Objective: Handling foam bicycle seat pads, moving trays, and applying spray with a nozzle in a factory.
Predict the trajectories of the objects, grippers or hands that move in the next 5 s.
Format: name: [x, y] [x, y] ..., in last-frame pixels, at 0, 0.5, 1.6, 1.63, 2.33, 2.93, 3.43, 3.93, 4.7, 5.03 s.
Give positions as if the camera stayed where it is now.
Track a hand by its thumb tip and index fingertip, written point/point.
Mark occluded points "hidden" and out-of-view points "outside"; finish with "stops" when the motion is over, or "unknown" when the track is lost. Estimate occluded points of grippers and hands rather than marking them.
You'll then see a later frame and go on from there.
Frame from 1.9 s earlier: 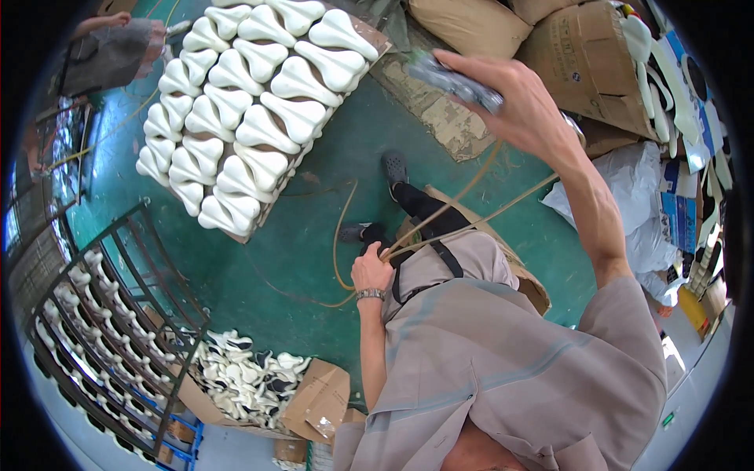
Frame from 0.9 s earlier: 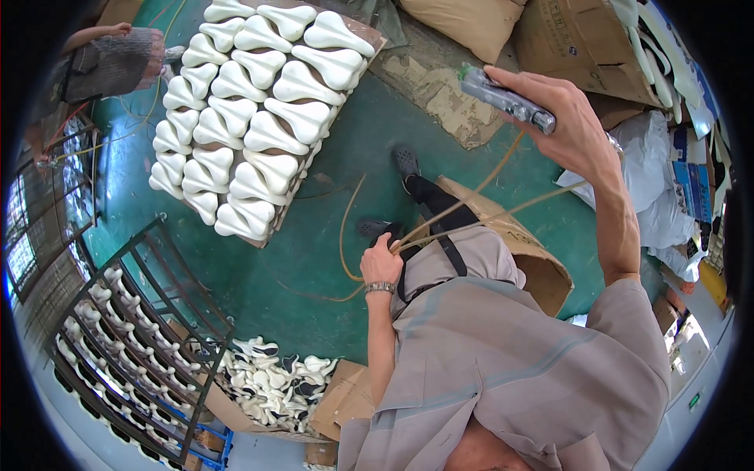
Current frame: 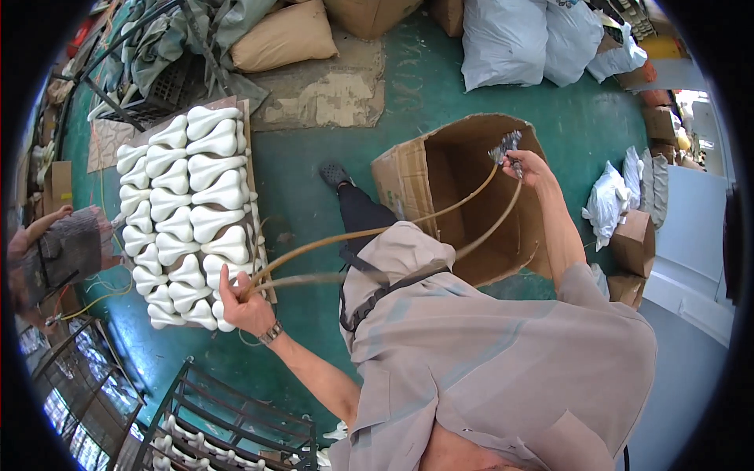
pair of amber spray hoses: [262, 278] [375, 187] [277, 175] [285, 178] [296, 19] stops
wooden tray of white foam seat pads: [188, 218] [188, 218] [188, 218] [188, 218] [188, 218] [179, 232] [160, 283] [157, 285] [165, 290] [176, 252]
left hand: [245, 271]/[226, 264] [361, 224]/[358, 194] [281, 181]/[282, 181] [272, 172]/[272, 172] [267, 212]/[269, 209] [251, 238]/[247, 239] [235, 299]/[237, 300] [231, 304]/[232, 306] [230, 333]/[228, 336] [230, 324]/[226, 330]
right hand: [505, 148]/[504, 153] [501, 162]/[502, 160] [288, 176]/[297, 176] [283, 174]/[299, 178] [228, 91]/[239, 88] [202, 68]/[217, 64] [181, 74]/[194, 73] [204, 91]/[217, 92] [237, 143]/[244, 147] [257, 149]/[259, 151]

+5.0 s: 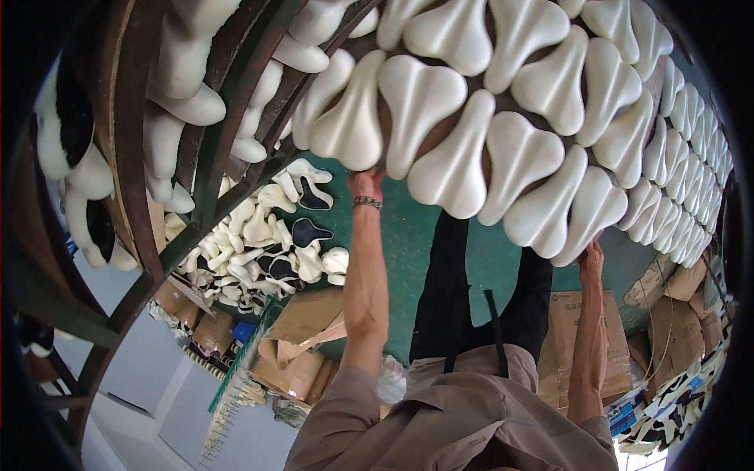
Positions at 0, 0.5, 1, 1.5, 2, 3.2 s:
wooden tray of white foam seat pads: [483, 77] [499, 52] [482, 54] [543, 11] [631, 161] [631, 161]
left hand: [374, 164]/[363, 151] [325, 150]/[326, 142] [345, 158]/[347, 153] [408, 104]/[406, 101] [546, 112]/[543, 117] [589, 303]/[581, 300]
right hand: [589, 236]/[585, 232] [579, 169]/[574, 174] [586, 154]/[569, 149] [603, 13]/[592, 19] [607, 37]/[607, 46] [637, 370]/[636, 363]

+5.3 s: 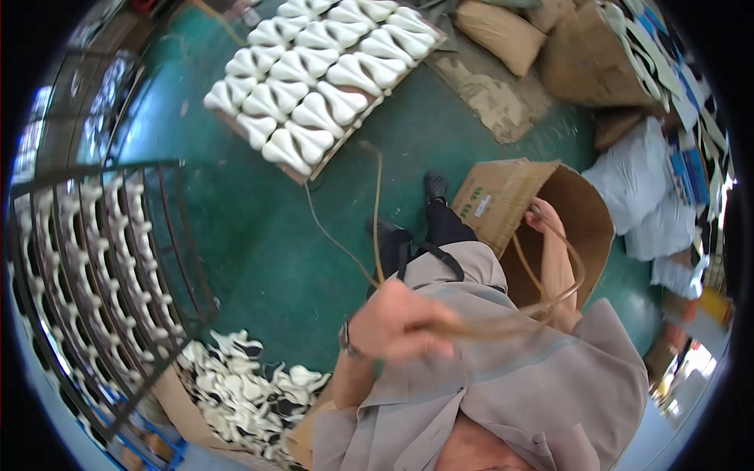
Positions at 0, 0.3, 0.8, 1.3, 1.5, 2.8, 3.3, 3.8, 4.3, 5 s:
metal spray gun with green nozzle: [536, 212] [587, 173] [489, 59] [320, 228] [285, 216] [305, 164] [355, 104] [376, 59] [399, 74] [412, 46]
pair of amber spray hoses: [459, 327] [383, 252] [382, 248] [410, 290] [410, 277] [418, 258] [440, 231] [457, 217] [459, 207] [464, 199]
left hand: [451, 350]/[454, 324] [356, 268]/[356, 262] [349, 277]/[348, 275] [370, 316]/[371, 311] [363, 304]/[363, 300] [366, 274]/[364, 271] [407, 226]/[403, 223] [432, 200]/[426, 198] [432, 192]/[427, 191] [444, 180]/[437, 179]
right hand: [529, 196]/[525, 201] [591, 208]/[587, 202] [471, 85]/[467, 56] [330, 230]/[301, 215] [298, 225]/[271, 210] [317, 172]/[283, 156] [385, 93]/[330, 98] [401, 50]/[357, 56] [419, 62]/[372, 68] [433, 43]/[391, 40]

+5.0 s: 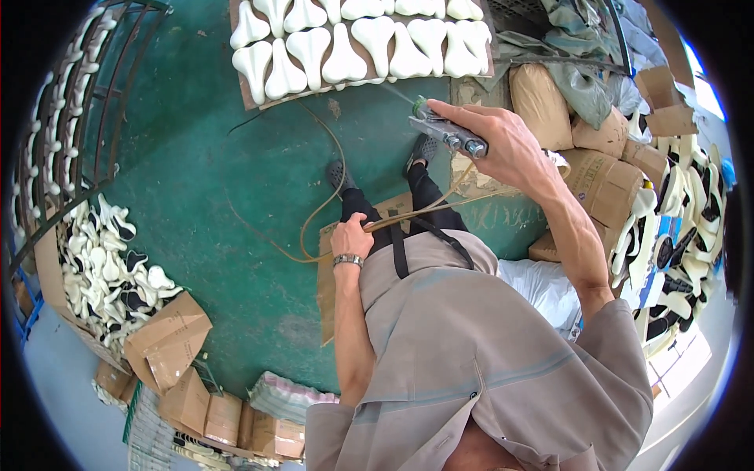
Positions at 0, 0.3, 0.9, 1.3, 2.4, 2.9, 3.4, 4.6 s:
metal spray gun with green nozzle: [448, 130] [495, 128] [527, 96] [548, 105] [578, 140] [587, 128] [596, 137] [609, 143]
pair of amber spray hoses: [378, 225] [427, 210] [458, 190] [469, 184] [507, 183] [516, 181] [522, 174] [536, 172]
left hand: [367, 225]/[363, 217] [401, 219]/[399, 210] [419, 204]/[418, 194] [429, 198]/[423, 191] [462, 193]/[456, 187] [466, 192]/[462, 185] [473, 185]/[465, 179] [486, 181]/[478, 173]
right hand: [470, 144]/[435, 103] [522, 142]/[486, 97] [545, 118]/[524, 75] [562, 128]/[546, 79] [592, 159]/[576, 120] [599, 144]/[587, 111] [606, 156]/[595, 119] [614, 158]/[610, 127]

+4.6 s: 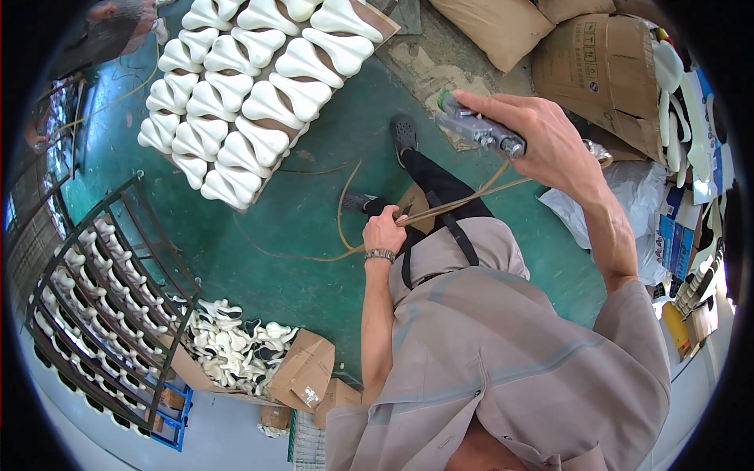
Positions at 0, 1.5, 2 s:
metal spray gun with green nozzle: [481, 127] [526, 165] [538, 291]
pair of amber spray hoses: [412, 219] [407, 232] [307, 294]
left hand: [403, 217]/[395, 210] [394, 225]/[385, 217] [301, 266]/[290, 250]
right hand: [510, 140]/[463, 99] [535, 185]/[518, 132] [527, 295]/[530, 285]

